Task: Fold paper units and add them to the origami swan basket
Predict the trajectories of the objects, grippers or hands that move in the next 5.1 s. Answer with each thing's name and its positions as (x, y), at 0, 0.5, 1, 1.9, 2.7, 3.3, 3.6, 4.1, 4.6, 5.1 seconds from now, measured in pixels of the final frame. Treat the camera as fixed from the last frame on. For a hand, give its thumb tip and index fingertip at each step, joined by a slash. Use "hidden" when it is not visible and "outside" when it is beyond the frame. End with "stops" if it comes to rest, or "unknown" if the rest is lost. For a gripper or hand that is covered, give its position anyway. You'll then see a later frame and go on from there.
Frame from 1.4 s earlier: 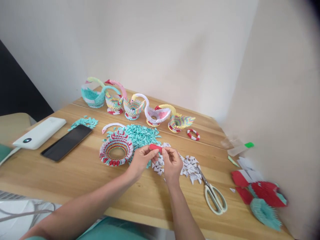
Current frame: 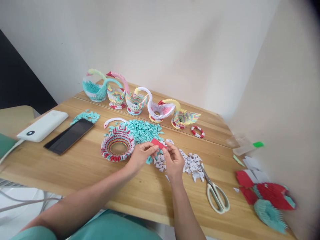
small red paper piece: (158, 144) (157, 145) (159, 152) (164, 151) (164, 154) (162, 155) (161, 156) (163, 154) (164, 156) (162, 147)
left hand: (160, 146)/(158, 151) (159, 146)/(156, 151) (161, 148)/(156, 154) (163, 154)/(164, 154) (163, 156)/(164, 157) (163, 157)/(161, 160) (162, 156)/(158, 163) (163, 154)/(160, 159) (164, 155)/(162, 155) (160, 149)/(160, 146)
right hand: (164, 148)/(165, 143) (162, 149)/(160, 151) (166, 153)/(161, 153) (165, 152)/(165, 155) (168, 152)/(165, 152) (167, 152)/(163, 153) (164, 153)/(163, 154) (167, 152)/(165, 153) (168, 152)/(165, 152) (167, 151)/(162, 150)

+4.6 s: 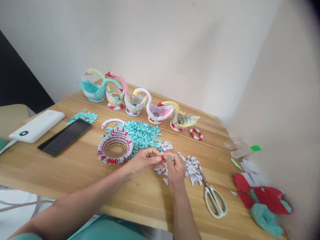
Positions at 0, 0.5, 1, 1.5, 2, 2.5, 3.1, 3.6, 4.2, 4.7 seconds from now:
small red paper piece: (162, 159) (160, 150) (157, 150) (157, 150) (158, 150) (156, 149) (158, 156) (157, 155) stops
left hand: (162, 159)/(160, 159) (159, 152)/(158, 148) (157, 150)/(154, 159) (157, 151)/(155, 158) (159, 153)/(156, 159) (161, 154)/(156, 156) (160, 157)/(158, 158) (157, 154)/(156, 158) (157, 151)/(154, 156) (158, 150)/(156, 156)
right hand: (166, 155)/(163, 155) (165, 155)/(161, 154) (163, 155)/(158, 154) (163, 154)/(161, 154) (162, 153)/(162, 153) (161, 153)/(162, 147) (162, 153)/(162, 151) (161, 153)/(160, 153) (163, 156)/(156, 154) (163, 156)/(156, 154)

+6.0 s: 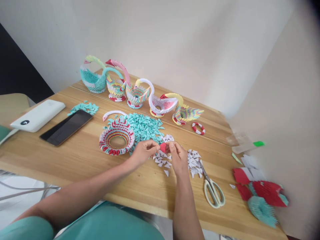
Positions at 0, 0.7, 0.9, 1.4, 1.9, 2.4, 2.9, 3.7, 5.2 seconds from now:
left hand: (161, 148)/(158, 151) (161, 149)/(160, 155) (161, 149)/(160, 154) (163, 151)/(162, 156) (160, 141)/(160, 150) (161, 144)/(158, 147) (162, 145)/(159, 147) (161, 145)/(158, 147) (165, 156)/(164, 156)
right hand: (170, 143)/(165, 146) (164, 145)/(163, 150) (166, 143)/(164, 145) (169, 142)/(166, 153) (167, 147)/(164, 146) (165, 144)/(161, 143) (164, 146)/(162, 147) (162, 145)/(160, 146) (168, 153)/(167, 150)

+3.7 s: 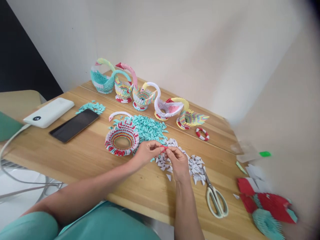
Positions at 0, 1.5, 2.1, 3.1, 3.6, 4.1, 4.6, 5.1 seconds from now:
small red paper piece: (166, 149) (167, 156) (167, 160) (153, 168) (157, 167) (154, 171) (152, 172) (150, 170)
left hand: (166, 149)/(162, 151) (170, 160)/(168, 160) (164, 162)/(160, 167) (152, 171)/(153, 172) (149, 168)/(150, 169) (149, 170)/(150, 174) (147, 173)/(148, 177) (149, 172)/(143, 177)
right hand: (166, 149)/(165, 149) (172, 157)/(171, 154) (169, 162)/(167, 154) (156, 169)/(154, 172) (161, 165)/(161, 172) (156, 167)/(157, 174) (155, 168)/(154, 177) (152, 169)/(150, 177)

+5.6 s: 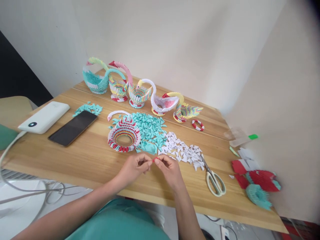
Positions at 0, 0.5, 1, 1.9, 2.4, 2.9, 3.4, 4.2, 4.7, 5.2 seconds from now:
small red paper piece: (153, 161) (154, 160) (154, 162) (154, 164) (155, 162) (159, 167) (164, 158) (160, 154) (158, 152) (158, 152)
white-handled scissors: (211, 177) (211, 177) (211, 177) (211, 177) (211, 177) (211, 177) (211, 177) (218, 183) (173, 185) (174, 184)
left hand: (153, 163)/(150, 168) (155, 163)/(150, 167) (155, 163)/(151, 168) (154, 166)/(156, 168) (152, 163)/(151, 167) (158, 168)/(159, 167) (164, 159)/(163, 158) (159, 153)/(161, 152) (158, 151)/(159, 153) (157, 151)/(160, 153)
right hand: (156, 159)/(155, 164) (157, 162)/(156, 166) (157, 164)/(154, 166) (158, 165)/(156, 164) (156, 164)/(155, 169) (163, 163)/(160, 169) (196, 168)/(192, 164) (216, 183)/(219, 176) (176, 188)/(171, 175) (176, 188)/(172, 176)

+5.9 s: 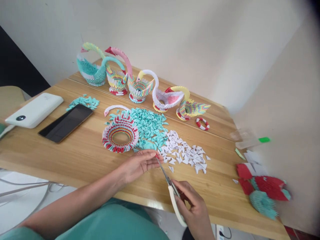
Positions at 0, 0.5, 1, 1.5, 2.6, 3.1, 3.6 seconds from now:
white-handled scissors: (172, 190) (171, 188) (172, 188) (170, 190) (173, 197) (172, 196) (170, 192)

